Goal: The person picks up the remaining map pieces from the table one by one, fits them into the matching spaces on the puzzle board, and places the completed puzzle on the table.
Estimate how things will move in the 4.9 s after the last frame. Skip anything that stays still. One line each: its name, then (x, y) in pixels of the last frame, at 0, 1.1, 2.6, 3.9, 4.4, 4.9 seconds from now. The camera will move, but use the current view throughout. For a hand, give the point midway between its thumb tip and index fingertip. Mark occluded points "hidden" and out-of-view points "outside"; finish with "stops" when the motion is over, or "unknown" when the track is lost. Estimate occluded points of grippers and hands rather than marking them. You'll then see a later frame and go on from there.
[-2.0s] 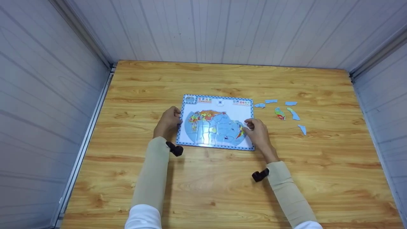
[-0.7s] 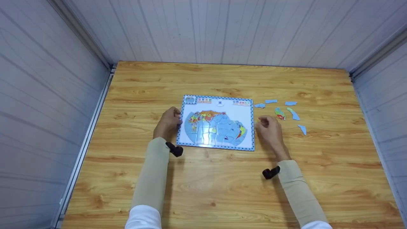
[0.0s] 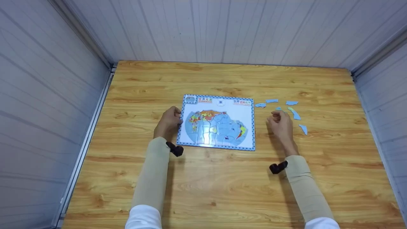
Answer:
green and red map puzzle piece: (279, 109) (281, 112) (273, 117) (249, 114) (242, 113) (237, 114)
right hand: (268, 114) (280, 111) (274, 113) (251, 109) (243, 110) (237, 110)

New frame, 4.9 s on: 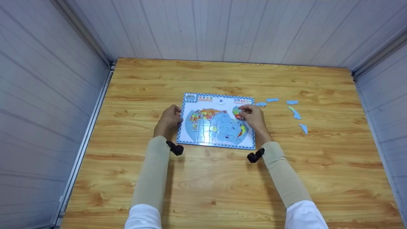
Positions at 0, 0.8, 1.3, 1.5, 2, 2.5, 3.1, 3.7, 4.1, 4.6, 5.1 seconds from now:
right hand: (238, 109) (233, 109) (232, 110) (232, 110) (231, 111) (231, 110) (240, 107) (254, 108) (262, 110) (277, 112) (291, 115)

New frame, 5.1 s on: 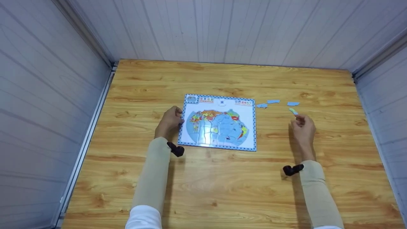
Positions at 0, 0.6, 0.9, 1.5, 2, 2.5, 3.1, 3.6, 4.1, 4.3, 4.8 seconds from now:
blue triangular puzzle piece: (305, 130) (305, 130) (303, 128) (301, 130) (295, 127) (281, 123) (268, 122) (258, 122) (250, 122) (248, 122) (246, 123)
right hand: (292, 117) (304, 123) (304, 124) (301, 125) (295, 123) (280, 119) (267, 117) (257, 117) (249, 118) (248, 118) (246, 119)

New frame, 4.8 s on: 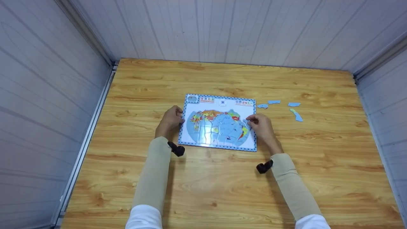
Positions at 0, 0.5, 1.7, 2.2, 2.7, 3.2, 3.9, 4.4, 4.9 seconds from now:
right hand: (246, 120) (245, 119) (246, 119) (254, 115) (273, 110) (287, 110) (297, 113) (298, 114) (295, 116)

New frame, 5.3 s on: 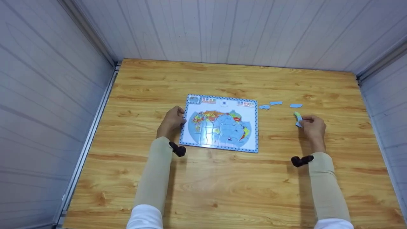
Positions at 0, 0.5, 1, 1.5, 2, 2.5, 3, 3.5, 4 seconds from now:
curved blue and green puzzle piece: (299, 119) (292, 117) (282, 115) (271, 114) (259, 114) (249, 115) (246, 114) stops
right hand: (298, 118) (291, 116) (282, 114) (271, 112) (260, 112) (250, 114) (246, 113) stops

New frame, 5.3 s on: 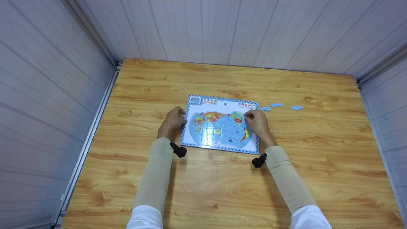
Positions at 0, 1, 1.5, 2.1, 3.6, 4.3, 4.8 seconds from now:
short blue strip puzzle piece: (296, 107) (296, 107) (296, 107) (295, 108) (281, 108) (260, 106) (246, 105)
right hand: (243, 115) (274, 105) (291, 107) (292, 107) (281, 106) (260, 103) (247, 103)

